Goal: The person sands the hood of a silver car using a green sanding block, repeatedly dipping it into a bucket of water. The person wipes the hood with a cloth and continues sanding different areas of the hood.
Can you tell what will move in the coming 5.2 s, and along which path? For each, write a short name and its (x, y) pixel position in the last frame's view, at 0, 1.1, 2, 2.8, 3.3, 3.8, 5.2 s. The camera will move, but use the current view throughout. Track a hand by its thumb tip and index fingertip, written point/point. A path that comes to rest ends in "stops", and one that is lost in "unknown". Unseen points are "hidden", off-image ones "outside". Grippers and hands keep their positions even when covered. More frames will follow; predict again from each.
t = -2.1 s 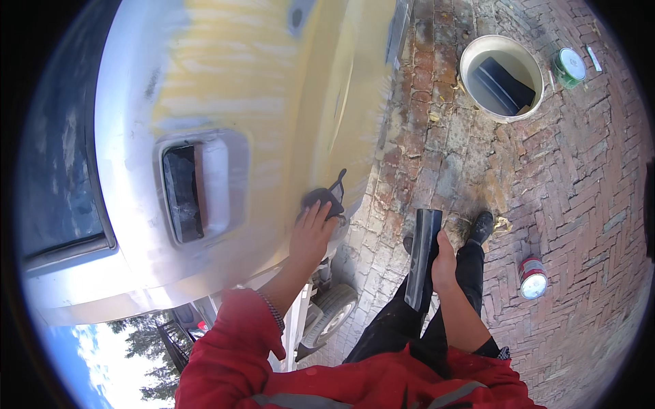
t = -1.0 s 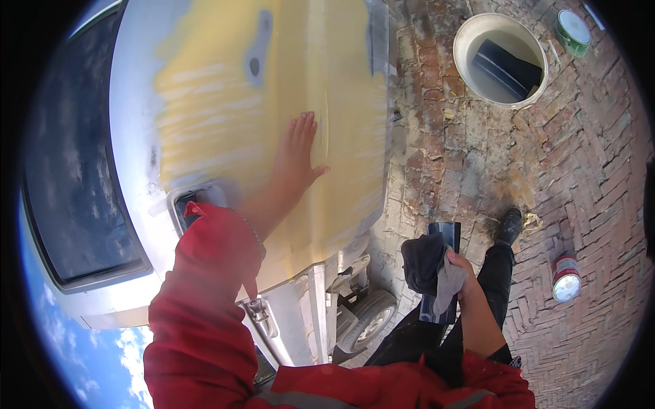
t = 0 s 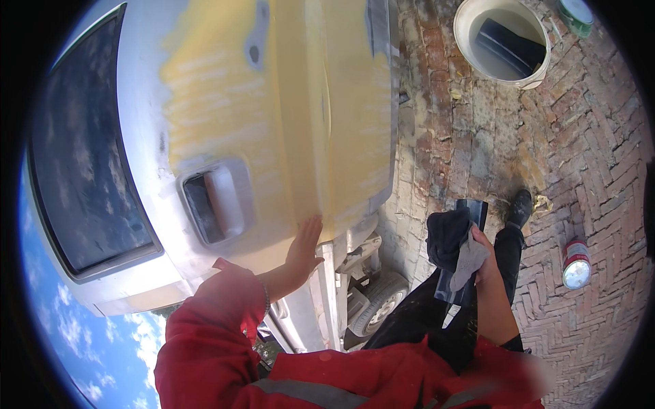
green sanding block with black sandpaper: (464, 252) (482, 234) (479, 230) (485, 242) (529, 192) (555, 80) (533, 54)
gray wiping cloth: (454, 245) (473, 230) (470, 224) (479, 233) (523, 188) (545, 86) hidden
right hand: (474, 225)/(459, 226) (493, 215)/(479, 214) (490, 210)/(477, 209) (499, 218)/(487, 217) (543, 166)/(527, 164) (547, 58)/(546, 69) (521, 47)/(522, 44)

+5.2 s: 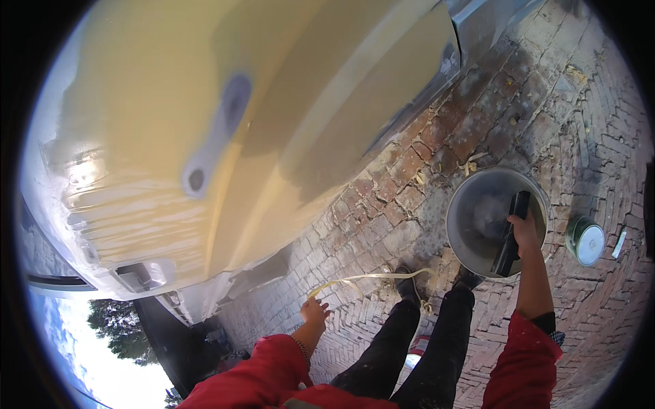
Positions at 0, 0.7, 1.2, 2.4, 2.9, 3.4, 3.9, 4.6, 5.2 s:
green sanding block with black sandpaper: (512, 233) (512, 213) (505, 219) (505, 219) (505, 219) (505, 219) (505, 219) (505, 219) (507, 198)
strip of beige masking tape: hidden hidden (285, 228) (252, 262) (501, 172) hidden hidden hidden hidden
left hand: (315, 297)/(318, 298) (242, 278)/(250, 273) (239, 260)/(255, 257) (264, 288)/(265, 286) (382, 372)/(389, 355) (341, 288)/(346, 264) (315, 56)/outside (210, 276)/(218, 259) (356, 360)/(357, 343)
right hand: (510, 216)/(516, 206) (520, 213)/(538, 204) (470, 261)/(494, 243) (412, 294)/(426, 280) (490, 338)/(478, 350) unknown

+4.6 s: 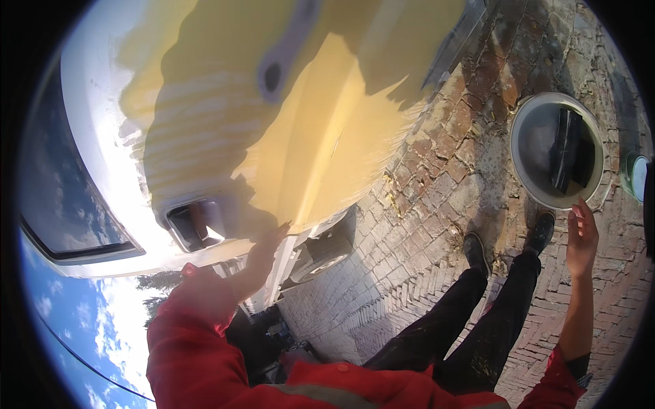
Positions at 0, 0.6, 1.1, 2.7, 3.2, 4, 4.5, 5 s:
green sanding block with black sandpaper: (565, 149) (560, 138) (553, 160) (565, 169) (576, 175) (588, 224) (559, 233) (551, 231)
left hand: (273, 248)/(282, 226) (431, 322)/(431, 305) (539, 197)/(530, 182) (568, 187)/(551, 152) (573, 193)/(561, 173) (514, 126)/(505, 144) outside (352, 168)/(330, 141)
right hand: (573, 214)/(578, 196) (541, 152)/(571, 138) (545, 163)/(559, 149) (581, 167)/(562, 162) (590, 158)/(572, 157) (604, 198)/(582, 195) (579, 200)/(555, 201) (574, 192)/(551, 196)

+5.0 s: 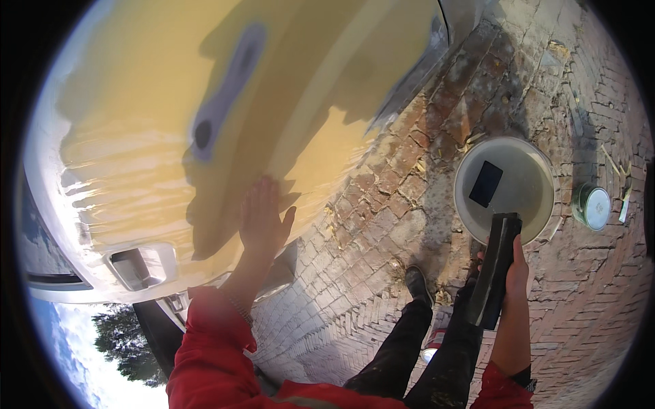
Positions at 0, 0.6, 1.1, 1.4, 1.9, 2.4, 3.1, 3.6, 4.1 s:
green sanding block with black sandpaper: (494, 270) (520, 220) (513, 214) (518, 225) (537, 263) (531, 270) (514, 264) (531, 234) (524, 295)
gray wiping cloth: hidden hidden hidden hidden hidden hidden (508, 218) (509, 221) (480, 194)
left hand: (291, 208)/(270, 180) (271, 280)/(235, 277) (353, 150)/(285, 167) (318, 215)/(273, 213) (487, 210)/(484, 209) (484, 210)/(482, 207) (513, 179)/(506, 177) (518, 190)/(528, 204) (493, 225)/(478, 169)
right hand: (520, 232)/(496, 235) (526, 177)/(518, 189) (516, 177)/(505, 188) (527, 190)/(510, 200) (566, 240)/(546, 226) (560, 254)/(540, 238) (520, 241)/(506, 229) (530, 224)/(551, 198) (559, 272)/(541, 267)

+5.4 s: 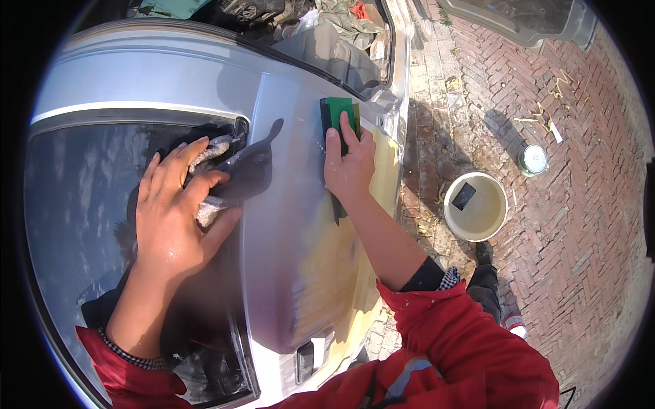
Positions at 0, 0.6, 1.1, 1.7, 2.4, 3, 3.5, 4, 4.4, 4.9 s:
green sanding block with black sandpaper: (341, 143) (341, 133) (352, 125) (353, 133) (334, 168) (337, 150) (317, 184) (323, 202) (320, 232) (320, 241)
gray wiping cloth: (223, 176) (224, 187) (224, 188) (225, 189) (223, 205) (219, 200) (217, 189) (235, 180) (214, 270) (225, 259)
left hand: (216, 209)/(216, 181) (216, 222)/(217, 187) (215, 225)/(218, 188) (221, 223)/(218, 191) (226, 225)/(210, 212) (220, 224)/(205, 212) (203, 198)/(205, 184) (219, 202)/(223, 188) (217, 301)/(210, 275) (224, 278)/(219, 260)
right hand: (330, 136)/(341, 118) (334, 114)/(345, 100) (338, 120)/(350, 106) (340, 127)/(351, 111) (321, 167)/(334, 141) (328, 159)/(340, 137) (308, 205)/(321, 178) (313, 212)/(322, 187) (311, 232)/(319, 205) (313, 241)/(321, 214)

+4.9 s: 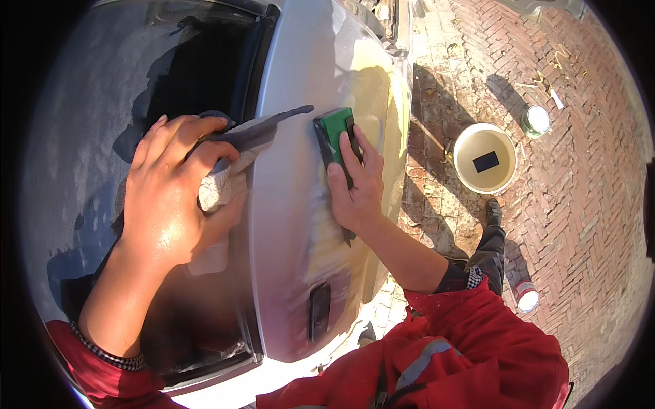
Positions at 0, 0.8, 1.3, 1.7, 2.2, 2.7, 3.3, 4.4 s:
green sanding block with black sandpaper: (340, 158) (349, 94) (347, 105) (349, 101) (349, 95) (349, 90) (355, 94) (343, 100)
gray wiping cloth: (225, 158) (224, 165) (225, 166) (222, 168) (222, 169) (221, 167) (219, 174) (216, 175)
left hand: (220, 190)/(216, 156) (221, 198)/(218, 162) (222, 205)/(217, 167) (217, 202)/(213, 169) (214, 201)/(213, 170) (213, 205)/(211, 170) (212, 205)/(209, 171) (215, 208)/(206, 172)
right hand: (332, 159)/(342, 126) (338, 101)/(349, 76) (337, 113)/(347, 86) (339, 109)/(349, 85) (339, 105)/(350, 80) (341, 99)/(352, 75) (343, 92)/(356, 70) (340, 93)/(351, 71)

